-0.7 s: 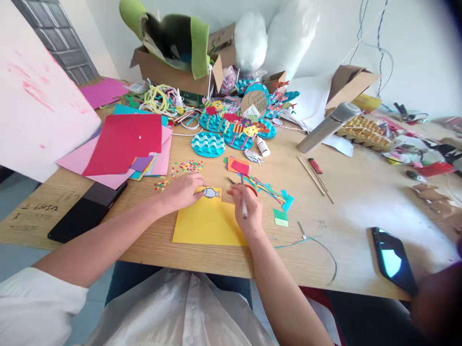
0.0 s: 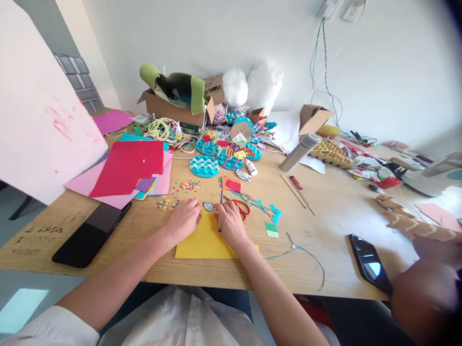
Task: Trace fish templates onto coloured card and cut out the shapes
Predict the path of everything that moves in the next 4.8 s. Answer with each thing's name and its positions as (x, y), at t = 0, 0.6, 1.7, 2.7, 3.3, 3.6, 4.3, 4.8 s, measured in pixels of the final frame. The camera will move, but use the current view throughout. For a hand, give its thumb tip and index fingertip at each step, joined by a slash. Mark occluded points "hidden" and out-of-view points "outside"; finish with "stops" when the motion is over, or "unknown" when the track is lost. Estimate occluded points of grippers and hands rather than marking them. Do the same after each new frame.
yellow card sheet: (207, 240) (207, 240) (213, 235) (201, 218) (193, 207) (198, 212) (200, 213) (207, 218)
white pen with black tip: (221, 210) (245, 181) hidden hidden hidden hidden hidden hidden
small white fish template: (209, 207) (227, 182) (242, 176) stops
red-handled scissors: (238, 205) (238, 205) (235, 206) (217, 198) (244, 218) (241, 222) stops
left hand: (198, 213)/(200, 216) (198, 213)/(200, 218) (197, 213)/(196, 203) (187, 200)/(189, 186) (185, 198)/(190, 192) (191, 200)/(194, 195) (194, 201)/(197, 198) (200, 204)/(204, 200)
right hand: (218, 214)/(213, 210) (235, 193)/(234, 187) (244, 210)/(238, 210) (207, 201)/(216, 197) (231, 215)/(243, 219) (228, 226)/(245, 227) stops

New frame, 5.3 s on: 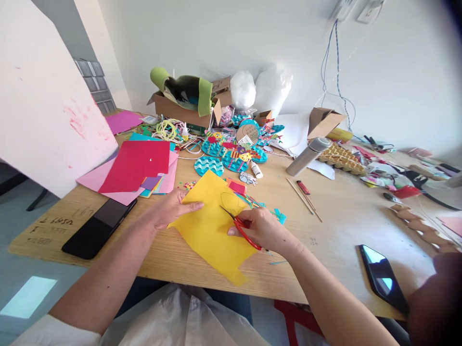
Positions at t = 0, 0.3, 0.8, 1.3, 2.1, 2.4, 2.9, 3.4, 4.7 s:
yellow card sheet: (213, 225) (212, 220) (212, 222) (212, 222) (214, 227) (205, 221) (208, 197) (201, 204) (203, 206)
red-handled scissors: (239, 225) (237, 223) (236, 224) (235, 226) (236, 228) (243, 226) (229, 230) (210, 220) (214, 217)
left hand: (208, 206)/(210, 205) (208, 207)/(211, 205) (210, 208)/(213, 206) (210, 210)/(212, 205) (211, 211)/(215, 207) (212, 192)/(209, 196) (196, 183)/(195, 180) (197, 190)/(198, 182) (205, 193)/(205, 189)
right hand: (228, 228)/(249, 233) (225, 226)/(247, 233) (222, 225)/(247, 233) (221, 227)/(244, 236) (224, 228)/(245, 237) (232, 227)/(250, 233) (216, 221)/(231, 229) (202, 213)/(219, 219) (202, 212)/(218, 224)

